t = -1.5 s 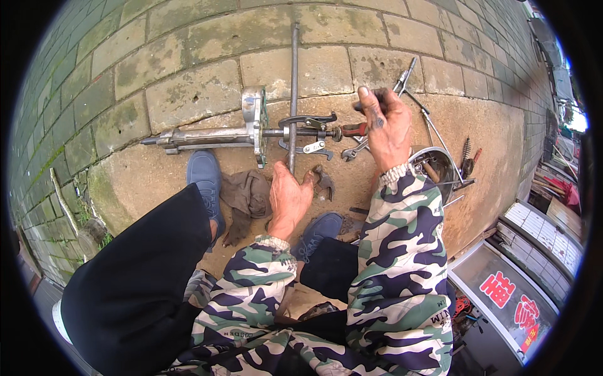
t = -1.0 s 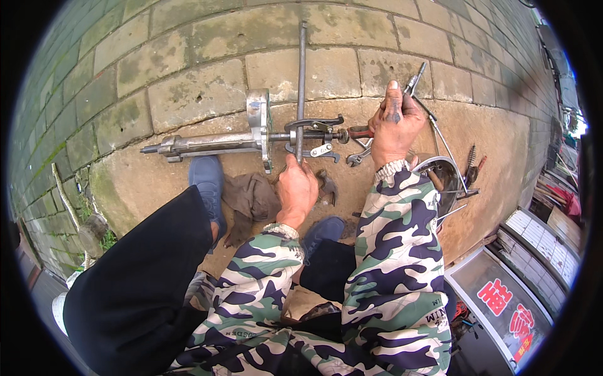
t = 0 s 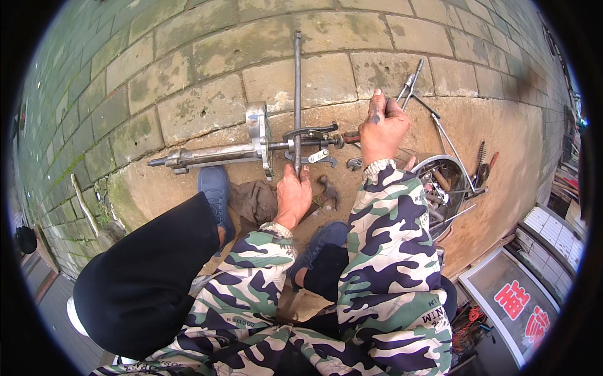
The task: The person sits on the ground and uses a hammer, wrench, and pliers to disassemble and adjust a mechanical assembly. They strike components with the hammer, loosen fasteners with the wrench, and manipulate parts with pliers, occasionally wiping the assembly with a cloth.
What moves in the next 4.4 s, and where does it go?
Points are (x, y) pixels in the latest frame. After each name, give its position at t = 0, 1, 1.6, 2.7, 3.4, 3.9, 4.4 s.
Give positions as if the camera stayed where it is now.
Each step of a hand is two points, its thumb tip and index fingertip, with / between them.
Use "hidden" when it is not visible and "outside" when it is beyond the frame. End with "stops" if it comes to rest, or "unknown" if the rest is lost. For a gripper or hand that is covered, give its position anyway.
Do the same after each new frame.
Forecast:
metal shaft and housing assembly with attached puller: (259, 147) (256, 150) (254, 150) (262, 129) (259, 136) stops
red-handled wrench: (355, 137) (350, 132) (345, 124) (348, 150) stops
left hand: (306, 169)/(297, 173) (265, 129)/(247, 124) (261, 127)/(242, 122) (271, 113)/(259, 99) (270, 118)/(257, 105) stops
right hand: (377, 92)/(374, 117) (363, 89)/(365, 110) (355, 78)/(361, 98) (364, 130)/(366, 130) (363, 140)/(364, 137) (363, 144)/(364, 139) (366, 138)/(366, 134)

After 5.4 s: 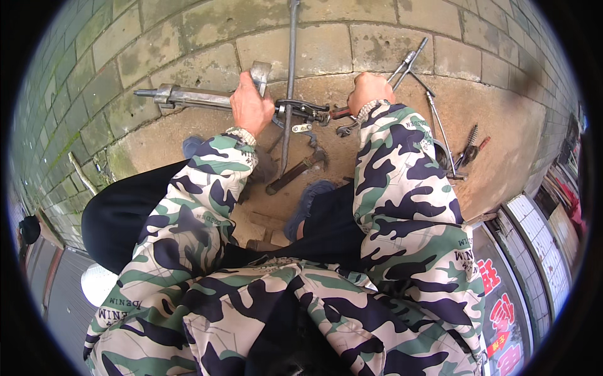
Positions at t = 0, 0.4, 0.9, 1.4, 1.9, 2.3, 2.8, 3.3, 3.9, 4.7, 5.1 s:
metal shaft and housing assembly with attached puller: (253, 102) (250, 102) (248, 97) (242, 91) (250, 88) stops
long steel pry bar: (290, 92) (288, 92) (285, 91) (277, 92) (286, 91) (281, 95) (281, 90) stops
red-handled wrench: (344, 112) (341, 106) (345, 112) (344, 134) (358, 151) (296, 188) (294, 186) (309, 170) stops
claw hammer: (298, 170) (298, 170) (298, 170) (298, 170) (298, 170) (298, 170) (298, 170) (315, 159) (342, 153) (338, 169) (332, 171)
left hand: (263, 91)/(250, 77) (261, 91)/(247, 76) (261, 82)/(247, 68) (256, 70)/(243, 60) (263, 70)/(251, 57) (263, 69)/(242, 52) (256, 75)/(240, 56) stops
right hand: (359, 94)/(359, 90) (357, 81)/(358, 77) (358, 76)/(362, 72) (344, 84)/(354, 84) (384, 103)/(384, 105) (310, 174)/(319, 171) (298, 161)/(308, 167) (305, 154)/(312, 155) (333, 147)/(341, 149) (346, 152)/(340, 155) (339, 151)/(331, 155)

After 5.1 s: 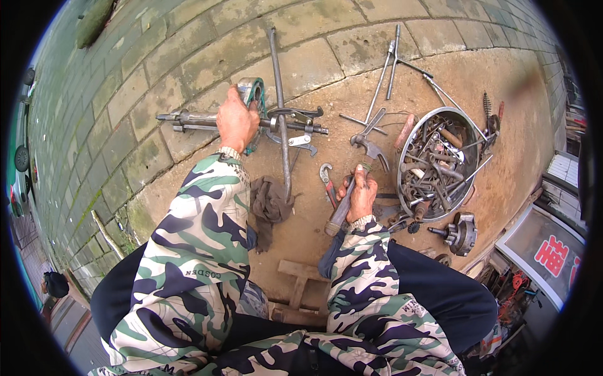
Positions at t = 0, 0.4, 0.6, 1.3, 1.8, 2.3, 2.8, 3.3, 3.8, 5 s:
metal shaft and housing assembly with attached puller: (248, 119) (212, 123) (212, 121) (216, 120) (214, 122) (214, 122) (213, 122) (213, 121) (207, 124) (214, 121)
long steel pry bar: (282, 114) (241, 115) (243, 111) (247, 113) (245, 113) (245, 113) (246, 112) (244, 110) (241, 111) (251, 108)
red-handled wrench: (331, 191) (331, 191) (331, 191) (331, 191) (331, 191) (331, 191) (331, 191) (331, 191) (331, 191) (307, 107)
claw hammer: (354, 183) (341, 185) (326, 183) (294, 179) (319, 173) (337, 183) (318, 173) (298, 169) (332, 169) hidden
left hand: (252, 104)/(234, 89) (213, 109)/(196, 92) (215, 107)/(197, 92) (214, 107)/(198, 93) (214, 107)/(197, 92) (214, 107)/(196, 93) (212, 109)/(196, 95) (208, 108)/(192, 95) (206, 111)/(190, 98) (211, 108)/(194, 94)
right hand: (359, 165)/(352, 173) (341, 168)/(338, 177) (329, 170)/(327, 175) (314, 169)/(311, 176) (328, 162)/(324, 171) (318, 164)/(314, 177) (326, 161)/(323, 174) (312, 161)/(309, 174) (327, 156)/(327, 170) (319, 122)/(315, 108)

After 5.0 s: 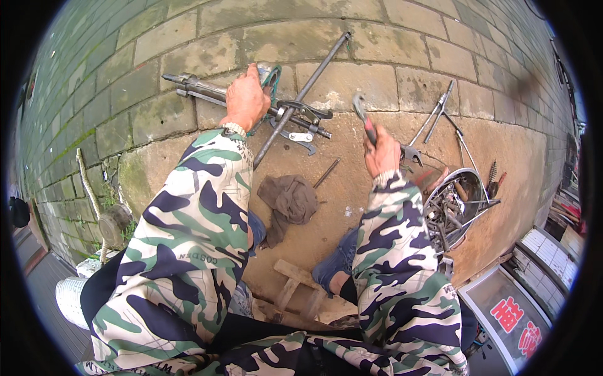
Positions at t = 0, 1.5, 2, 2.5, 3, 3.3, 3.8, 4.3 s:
metal shaft and housing assembly with attached puller: (258, 102) (299, 101) stops
long steel pry bar: (297, 102) (324, 128) stops
red-handled wrench: (368, 127) (332, 266) (277, 366) (236, 328) (214, 252) (210, 241) (165, 256) (163, 242)
left hand: (265, 88)/(252, 66) (236, 139)/(228, 133) (277, 204)/(286, 204) (267, 194)/(276, 195) (268, 184)/(280, 178) (265, 176)/(278, 174) (263, 173)/(276, 173) (270, 170)/(281, 170)
right hand: (367, 142)/(367, 129) (346, 194)/(348, 189) (320, 239)/(327, 231) (315, 230)/(323, 223) (306, 202)/(318, 197) (310, 198)/(317, 193) (287, 211)/(294, 209) (282, 194)/(287, 186)

